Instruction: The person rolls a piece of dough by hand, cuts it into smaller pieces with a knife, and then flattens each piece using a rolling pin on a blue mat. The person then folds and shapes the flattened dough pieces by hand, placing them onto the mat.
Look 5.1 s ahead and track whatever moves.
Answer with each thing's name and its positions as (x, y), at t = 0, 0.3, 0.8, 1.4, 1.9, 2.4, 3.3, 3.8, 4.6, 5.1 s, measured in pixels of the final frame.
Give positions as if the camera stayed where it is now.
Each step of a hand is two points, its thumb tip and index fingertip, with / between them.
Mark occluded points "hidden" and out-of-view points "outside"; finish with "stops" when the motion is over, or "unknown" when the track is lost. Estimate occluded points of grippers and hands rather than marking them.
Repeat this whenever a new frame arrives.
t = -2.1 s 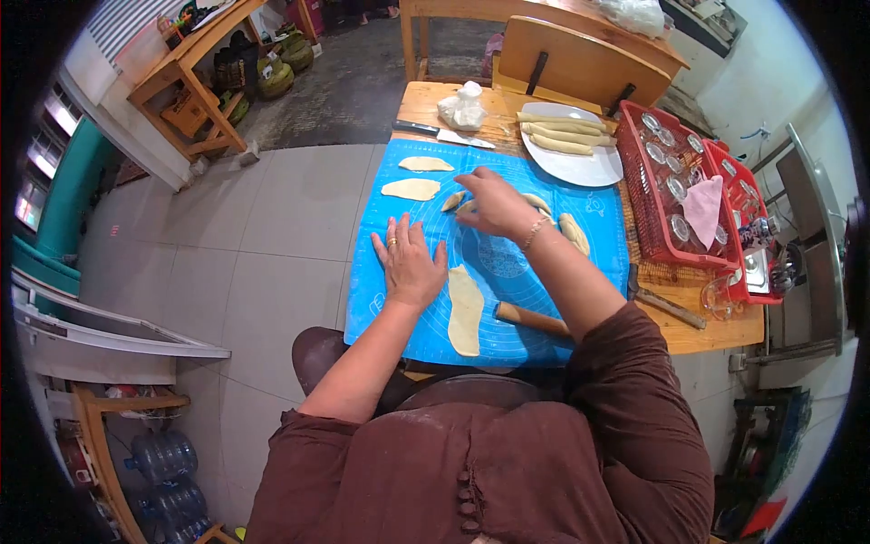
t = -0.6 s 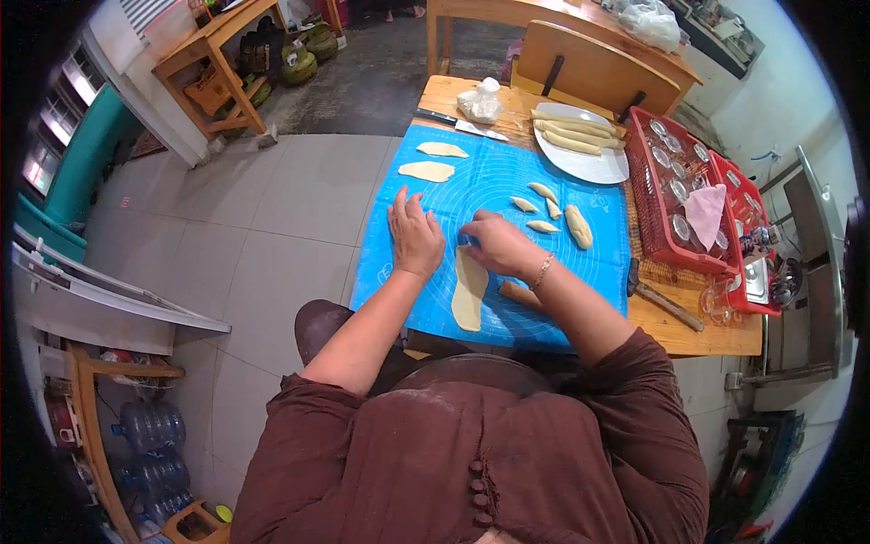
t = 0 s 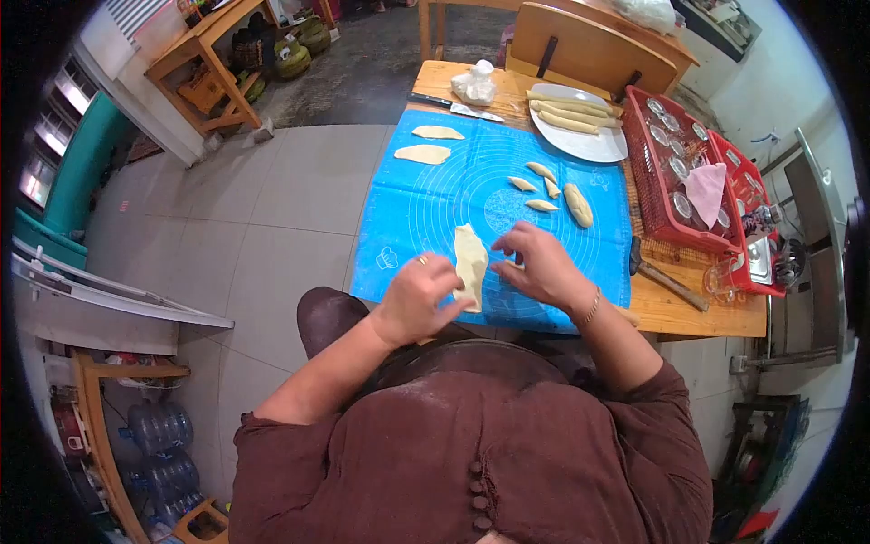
long flattened dough sheet: (470, 267) (473, 261) (472, 263) (473, 260) (468, 251) (483, 223) (443, 169) (428, 181) stops
wooden rolling pin: (565, 292) (575, 297) (579, 303) (530, 272) stops
left hand: (463, 293)/(456, 280) (483, 320)/(480, 303) (476, 313)/(471, 307) (470, 300)/(465, 295) (451, 250)/(442, 245) (485, 239)/(479, 209) (429, 169)/(429, 167) (415, 177)/(414, 172) (407, 171)/(399, 158) (444, 233)/(423, 189)
right hand: (499, 264)/(501, 249) (518, 276)/(520, 266) (515, 297)/(517, 284) (479, 304)/(480, 293) (478, 256)/(482, 252) (494, 198)/(494, 205) (476, 147)/(469, 148) (450, 169)/(447, 162) (462, 178)/(459, 163) (503, 185)/(500, 175)

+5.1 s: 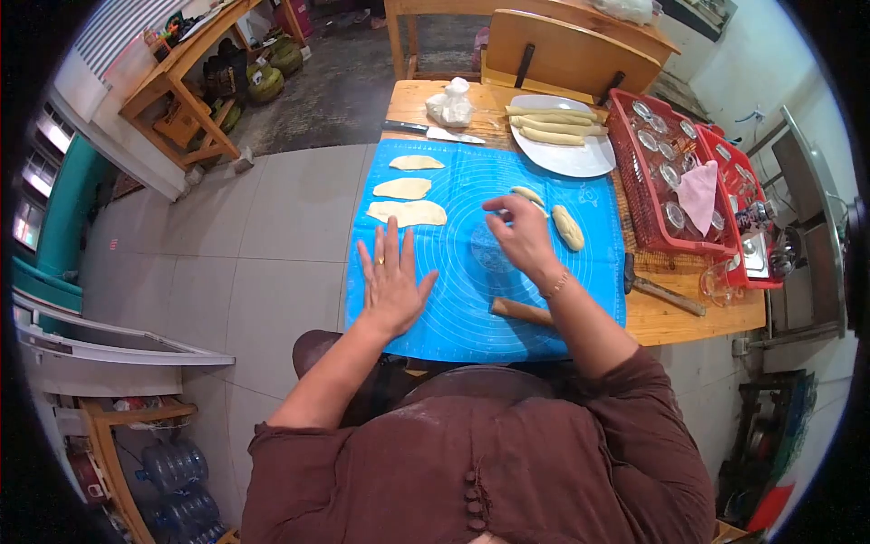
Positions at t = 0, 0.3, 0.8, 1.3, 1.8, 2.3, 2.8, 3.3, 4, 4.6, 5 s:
wooden rolling pin: (537, 316) (537, 316) (580, 315) (643, 293) (577, 291) (560, 295) (577, 290) (543, 319) (541, 309) (535, 291) (534, 290)
small dough piece: (530, 234) (530, 234) (530, 234) (529, 234) (500, 301) (507, 308) (505, 294) (516, 310) stops
left hand: (432, 273)/(406, 230) (425, 303)/(398, 259) (473, 265)/(471, 250) (529, 242)/(525, 232) (511, 302)/(487, 293) (494, 289)/(481, 275) (515, 289)/(494, 289) (490, 260)/(487, 254) (502, 279)/(490, 245) (505, 256)/(482, 222) (509, 255)/(480, 221)
right hand: (489, 220)/(485, 207) (543, 283)/(547, 270) (563, 316)/(563, 302) (637, 299)/(640, 283) (576, 298)/(578, 279) (556, 299)/(561, 281) (574, 297)/(579, 281) (519, 319)/(526, 303) (534, 296)/(544, 282) (556, 263)/(577, 225) (552, 260)/(578, 221)

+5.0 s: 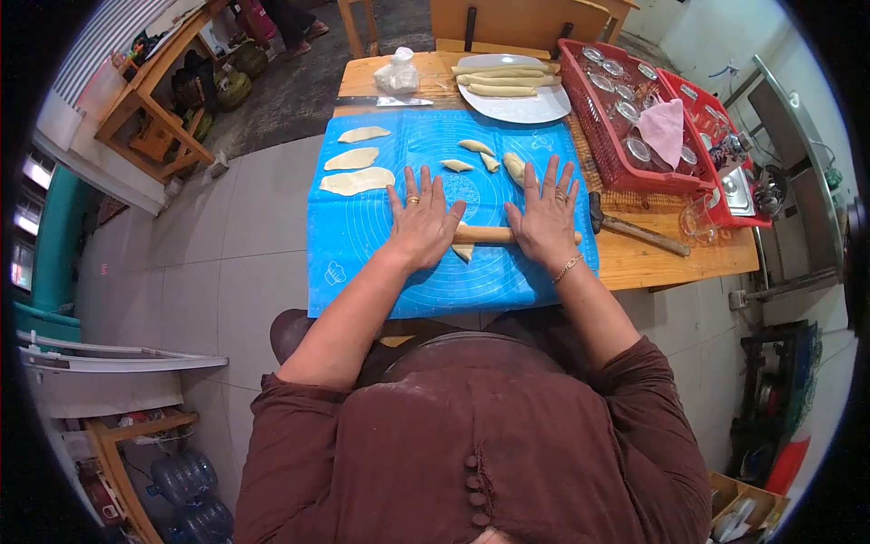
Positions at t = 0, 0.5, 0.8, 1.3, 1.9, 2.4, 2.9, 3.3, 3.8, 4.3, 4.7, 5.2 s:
wooden rolling pin: (491, 235) (491, 248) (491, 240) (491, 229) (491, 227) (493, 224) (495, 221) (495, 221) (495, 224) (494, 233) (495, 227) (493, 201)
small dough piece: (464, 249) (464, 249) (464, 249) (464, 249) (464, 249) (477, 234) (476, 224) (474, 230) (471, 238) (469, 245) (466, 239) (463, 232)
left hand: (461, 203)/(431, 176) (464, 231)/(435, 193) unknown

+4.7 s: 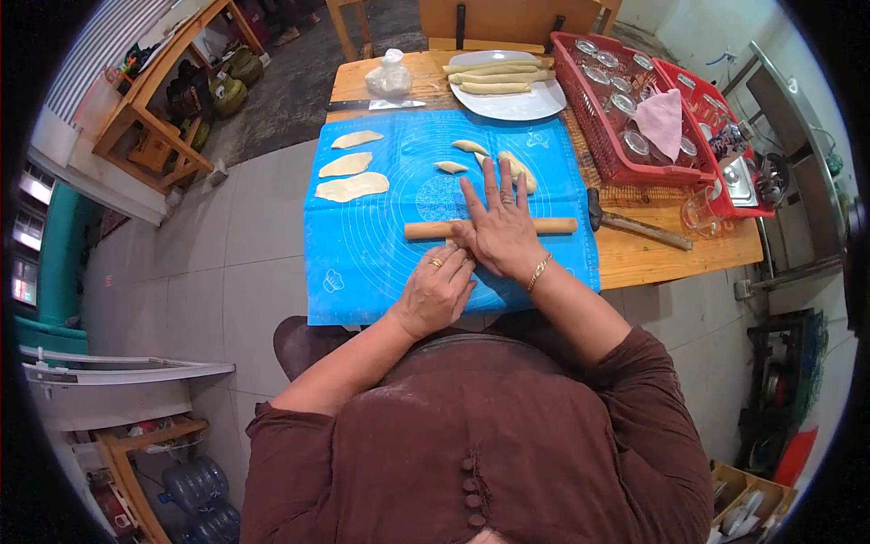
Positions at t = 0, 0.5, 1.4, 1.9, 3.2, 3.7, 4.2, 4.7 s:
wooden rolling pin: (491, 228) (489, 202) (480, 232) (482, 234) (484, 285) (486, 255) (468, 242) (472, 245)
left hand: (471, 283)/(474, 260) (472, 288)/(474, 261) (423, 211)/(421, 190) unknown
right hand: (458, 223)/(467, 179) (455, 174)/(462, 137) (480, 232)/(484, 230) (480, 200)/(494, 169) (496, 314)/(502, 261) (523, 255)/(505, 247) (491, 240)/(479, 231) (462, 222)/(471, 178)

